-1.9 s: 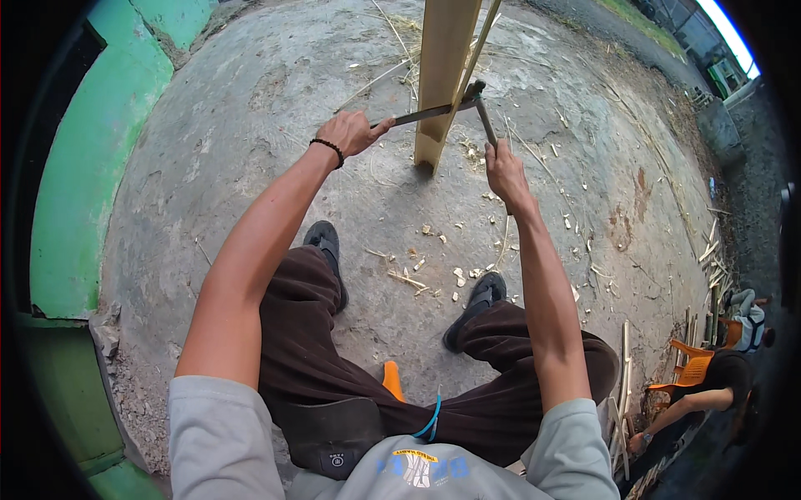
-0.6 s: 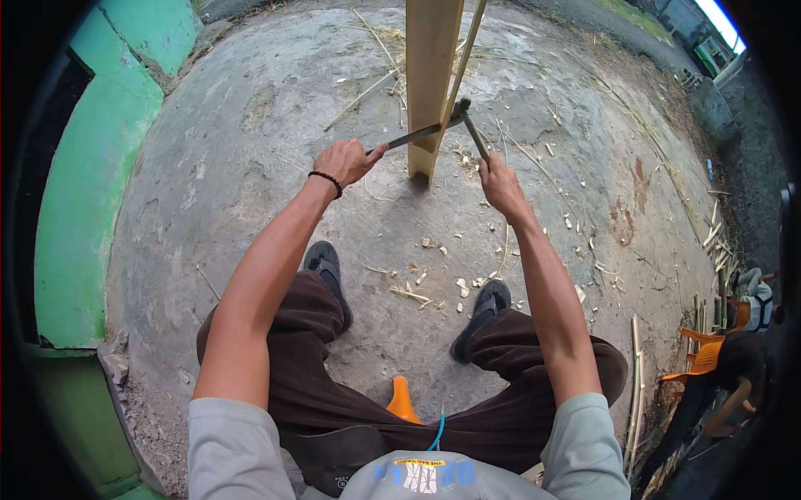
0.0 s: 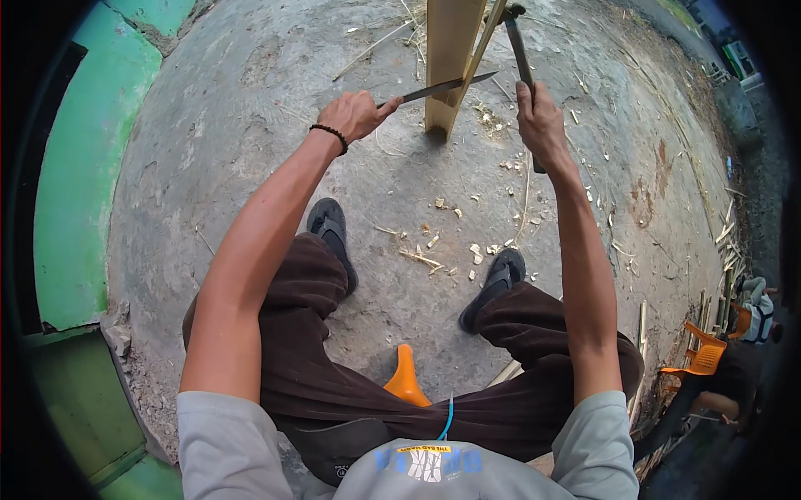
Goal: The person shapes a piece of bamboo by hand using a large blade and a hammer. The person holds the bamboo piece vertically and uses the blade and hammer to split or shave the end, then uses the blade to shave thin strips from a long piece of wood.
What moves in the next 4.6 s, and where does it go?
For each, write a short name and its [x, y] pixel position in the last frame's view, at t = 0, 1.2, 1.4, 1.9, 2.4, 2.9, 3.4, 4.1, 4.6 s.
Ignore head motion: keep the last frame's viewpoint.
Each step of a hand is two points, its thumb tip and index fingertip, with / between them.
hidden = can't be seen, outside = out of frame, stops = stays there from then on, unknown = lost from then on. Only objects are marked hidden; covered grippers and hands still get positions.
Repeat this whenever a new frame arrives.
machete with wooden handle: [423, 92] [431, 91] [430, 89] [434, 93] [435, 94] [430, 88] [424, 85] [448, 90] [433, 96]
hammer with teal grip: [524, 72] [519, 81] [590, 58] [524, 66] [531, 65] [597, 65] [526, 86] [590, 77] [553, 100]
wide bamboo section: [452, 44] [457, 61] [451, 62] [455, 87] [453, 85] [450, 87] [448, 96] [461, 99] [452, 102]
narrow bamboo strip: [483, 40] [485, 51] [481, 49] [486, 67] [481, 66] [470, 75] [464, 85] [489, 88] hidden
left hand: [403, 100]/[360, 119] [415, 97]/[378, 113] [413, 96]/[382, 112] [424, 100]/[395, 109] [424, 103]/[395, 116] [414, 96]/[378, 111] [411, 89]/[372, 104] [422, 92]/[384, 102] [406, 84]/[364, 97]
right hand: [520, 85]/[526, 95] [515, 87]/[516, 102] [574, 74]/[561, 81] [511, 87]/[517, 97] [501, 97]/[505, 105] [589, 61]/[581, 64] [529, 89]/[523, 96] [576, 83]/[566, 90] [543, 89]/[536, 106]

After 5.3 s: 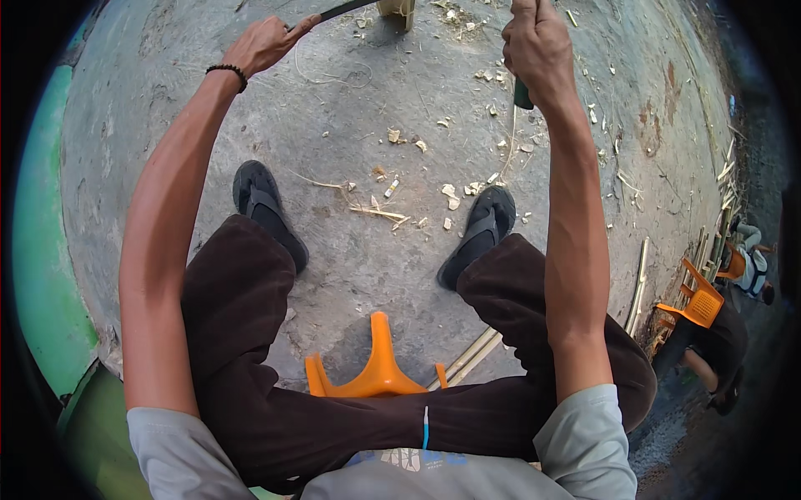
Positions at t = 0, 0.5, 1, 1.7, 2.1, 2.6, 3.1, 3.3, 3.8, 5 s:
machete with wooden handle: [338, 11] [332, 17] [358, 15] outside [372, 34] [354, 157] [479, 152] [483, 148] [472, 150] [541, 170]
hammer with teal grip: [526, 25] [497, 17] [473, 48] [466, 98] [464, 114] [437, 190] [440, 207] stops
wide bamboo section: [397, 10] [392, 15] [409, 12] outside [425, 3] [425, 3] [425, 3] [425, 3] [421, 9] [401, 49]
narrow bamboo strip: hidden hidden hidden outside [472, 49] stops
left hand: [320, 23]/[269, 50] [318, 21]/[267, 51] [339, 24]/[292, 44] [378, 4]/[343, 33] [351, 40]/[317, 75] [339, 163]/[324, 201] [518, 129]/[524, 162] [462, 128]/[477, 166] [370, 103]/[356, 94] [379, 67]/[369, 63]
right hand: outside/[513, 21] outside/[500, 10] [472, 51]/[478, 70] [462, 99]/[467, 116] [454, 118]/[457, 132] [431, 193]/[444, 207] [499, 172]/[515, 172] [504, 184]/[519, 152] [491, 192]/[496, 153] [568, 247]/[575, 189]

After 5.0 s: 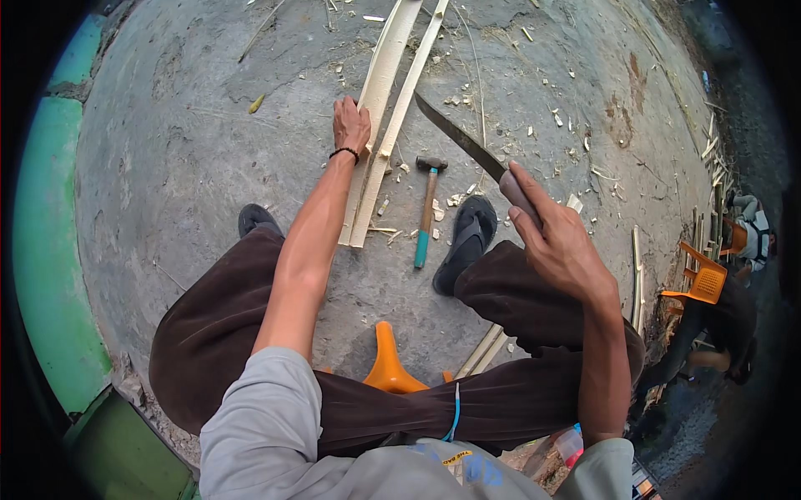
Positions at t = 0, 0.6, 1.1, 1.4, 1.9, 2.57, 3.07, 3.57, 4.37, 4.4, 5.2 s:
machete with wooden handle: [482, 157] [392, 181] [396, 209] [407, 206] [431, 165] [575, 56] [520, 100] [629, 26] [296, 129] [313, 124] [171, 62]
wide bamboo section: [378, 87] [342, 83] [330, 90] [344, 87] [328, 93] [296, 111] stops
narrow bamboo strip: [404, 100] [404, 100] [404, 100] [404, 100] [404, 100] [404, 100] [438, 75] outside hidden hidden hidden
left hand: [363, 105]/[354, 103] [331, 80]/[322, 78] [321, 71]/[311, 71] [333, 55]/[321, 60] [309, 39]/[301, 45] [388, 160]/[376, 153] [405, 185]/[396, 181] [166, 19]/[160, 6] unknown
right hand: [515, 213]/[514, 168] [416, 222]/[420, 191] [433, 221]/[428, 198] [450, 206]/[442, 187] [474, 187]/[468, 171] [598, 126]/[583, 104] [537, 149]/[540, 140] [622, 99]/[603, 73] [320, 190]/[338, 97] [330, 184]/[347, 113] [236, 234]/[252, 122]

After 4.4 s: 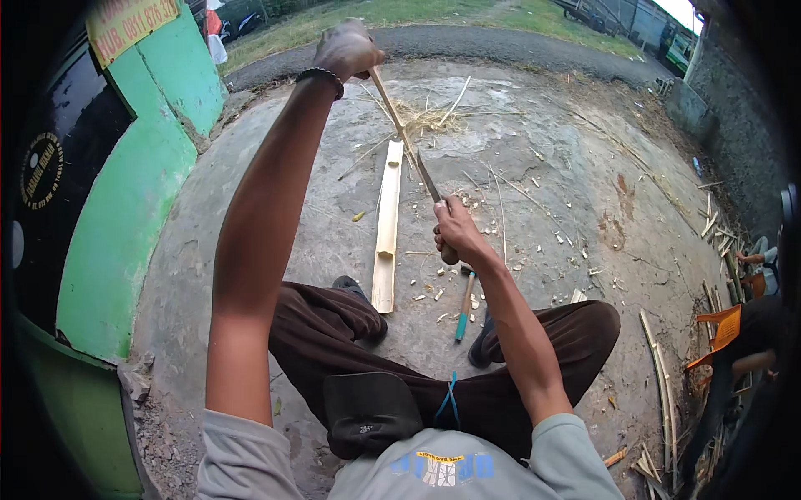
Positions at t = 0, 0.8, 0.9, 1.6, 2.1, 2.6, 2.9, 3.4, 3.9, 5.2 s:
machete with wooden handle: [429, 185] [414, 148] [415, 154] [417, 174] [414, 163] [432, 198] [450, 146] [449, 256] [440, 132] [461, 88]
narrow bamboo strip: [392, 112] [394, 98] [395, 97] [381, 115] [379, 120] [388, 134] [392, 131] [372, 139] [370, 137] [357, 151]
left hand: [383, 50]/[372, 48] [399, 52]/[365, 39] [393, 70]/[365, 44] [359, 82]/[349, 71] [354, 91]/[343, 77] [356, 97]/[346, 80] [359, 97]/[347, 80] [336, 76]/[315, 70] [332, 69]/[311, 62] [326, 108]/[304, 98]
right hand: [433, 201]/[438, 187] [414, 190]/[423, 170] [416, 191]/[425, 171] [424, 193]/[426, 184] [425, 188]/[426, 191] [435, 210]/[438, 212] [456, 194]/[454, 196] [449, 257]/[450, 265] [422, 184]/[435, 169] [442, 142]/[446, 116]

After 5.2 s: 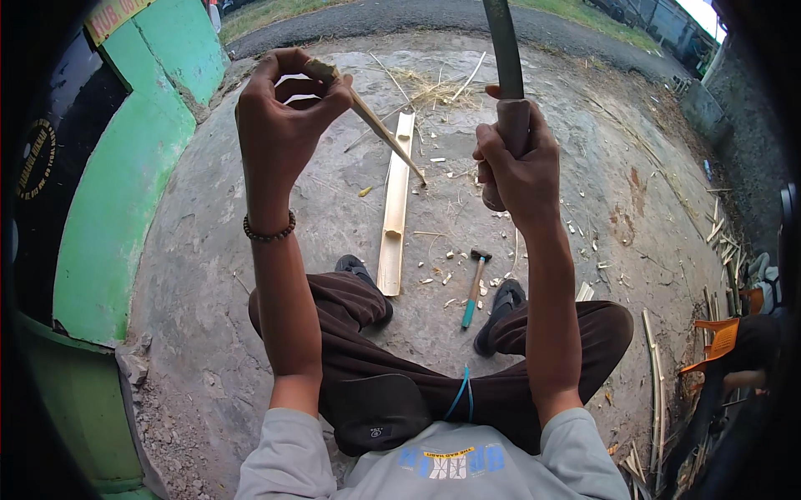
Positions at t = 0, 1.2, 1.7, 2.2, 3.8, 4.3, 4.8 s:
machete with wooden handle: [508, 69] [435, 226] [434, 233] [450, 254] [458, 245] stops
narrow bamboo strip: [380, 130] hidden hidden [338, 138] hidden hidden [669, 182]
right hand: [484, 130]/[489, 99] [445, 244]/[449, 258] [436, 249]/[448, 256] [444, 265]/[449, 276] [602, 157]/[587, 136] [526, 399]/[543, 404] [598, 313]/[590, 307]

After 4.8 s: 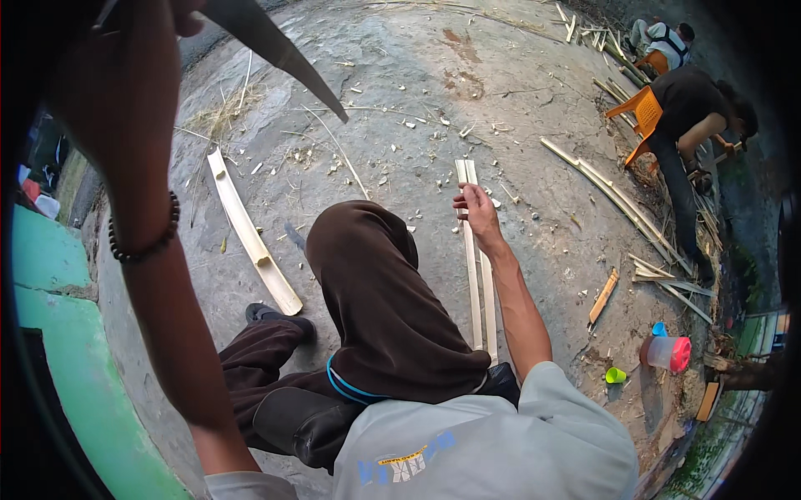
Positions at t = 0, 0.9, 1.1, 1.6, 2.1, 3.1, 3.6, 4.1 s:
wide bamboo section: [245, 232] [245, 232] [245, 232] [245, 232] [245, 232] [256, 230] [251, 233] [218, 225]
narrow bamboo strip: [269, 44] [433, 227] [421, 230] [436, 225] [432, 199] [420, 197] stops
left hand: outside [499, 323]/[494, 320] [502, 332]/[496, 329] [215, 291]/[208, 305] [238, 263]/[232, 265] [286, 301]/[279, 302] [283, 304]/[279, 309] [228, 298]/[225, 305]
right hand: [469, 187]/[461, 186] [464, 256]/[456, 260] [445, 275]/[450, 271] [443, 267]/[456, 261] [451, 271]/[455, 268] [362, 108]/[362, 105] [357, 255]/[360, 243] [350, 265]/[349, 251]

